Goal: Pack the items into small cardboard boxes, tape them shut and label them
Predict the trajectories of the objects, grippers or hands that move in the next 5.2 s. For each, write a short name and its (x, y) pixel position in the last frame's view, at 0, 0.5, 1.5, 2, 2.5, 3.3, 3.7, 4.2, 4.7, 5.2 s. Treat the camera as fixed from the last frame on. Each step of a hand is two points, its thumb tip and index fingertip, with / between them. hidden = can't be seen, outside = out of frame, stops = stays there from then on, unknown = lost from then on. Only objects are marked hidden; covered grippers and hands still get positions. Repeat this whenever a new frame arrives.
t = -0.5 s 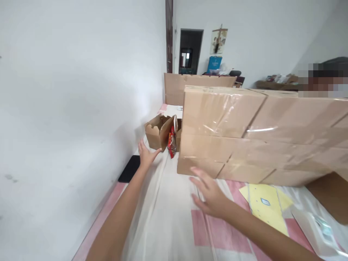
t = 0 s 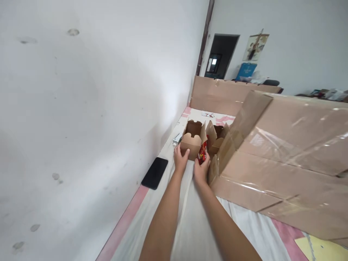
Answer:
small brown cardboard box: (193, 141) (191, 137) (184, 139) (222, 213) outside outside outside outside outside outside
small white drink carton: (177, 139) (176, 140) hidden hidden (269, 260) outside outside outside outside outside
left hand: (188, 150)/(180, 143) (179, 141)/(176, 138) unknown
right hand: (197, 158)/(206, 151) (190, 155)/(201, 143) (178, 165)/(194, 143) unknown

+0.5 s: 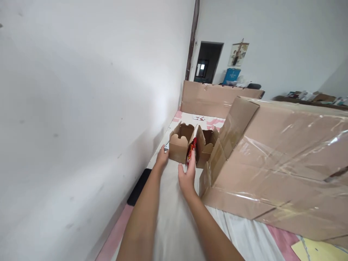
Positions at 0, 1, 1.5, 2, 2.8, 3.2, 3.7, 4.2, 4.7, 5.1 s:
small brown cardboard box: (182, 144) (172, 149) (217, 233) outside hidden outside hidden hidden outside outside
small white drink carton: (167, 147) hidden hidden outside hidden outside outside outside stops
right hand: (181, 164)/(191, 151) (166, 180)/(184, 153) unknown

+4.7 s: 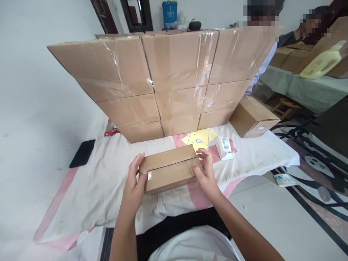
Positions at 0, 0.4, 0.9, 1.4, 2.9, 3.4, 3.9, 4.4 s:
small brown cardboard box: (170, 169) (169, 167) (168, 165) (164, 158) stops
left hand: (144, 169)/(146, 156) (164, 178)/(163, 163) (180, 173)/(177, 158) (229, 171)/(239, 155) (230, 157)/(226, 135) (228, 157)/(228, 136) (228, 152)/(227, 135) (226, 154)/(226, 137)
right hand: (195, 163)/(198, 152) (196, 164)/(196, 153) (214, 156)/(210, 151) (230, 150)/(232, 153) (228, 155)/(235, 164) (227, 156)/(233, 164) (230, 155)/(233, 166) (228, 157)/(230, 167)

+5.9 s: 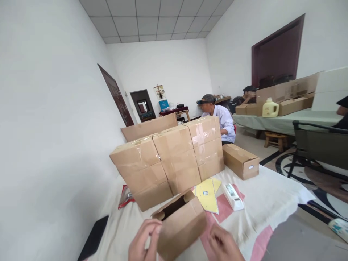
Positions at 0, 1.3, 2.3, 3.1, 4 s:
small brown cardboard box: (179, 225) (181, 223) (179, 231) (168, 232) (173, 235)
right hand: (208, 236)/(215, 245) (182, 214)/(177, 201) (182, 214)/(177, 201) (182, 214)/(180, 201) (209, 199)/(211, 195)

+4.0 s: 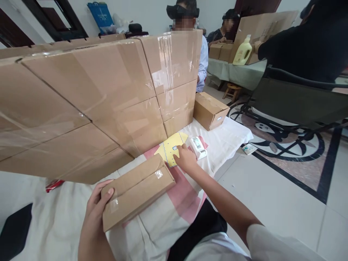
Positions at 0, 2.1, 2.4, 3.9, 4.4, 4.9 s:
small brown cardboard box: (139, 192) (134, 189) hidden (150, 177) (141, 192) (162, 196)
strip of clear tape: (114, 204) (106, 200) hidden hidden hidden hidden
left hand: (115, 187)/(113, 183) (114, 180)/(108, 180) unknown
right hand: (176, 154)/(178, 150) (174, 173)/(179, 168) (171, 172)/(175, 170) (162, 165)/(157, 174) (170, 169)/(162, 175) unknown

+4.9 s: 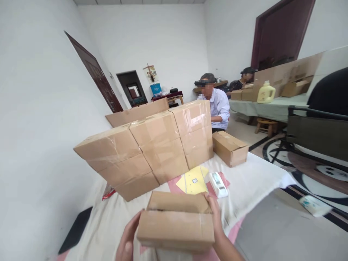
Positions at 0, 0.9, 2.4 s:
left hand: (133, 232)/(140, 213) (151, 210)/(149, 198) (150, 205)/(151, 207)

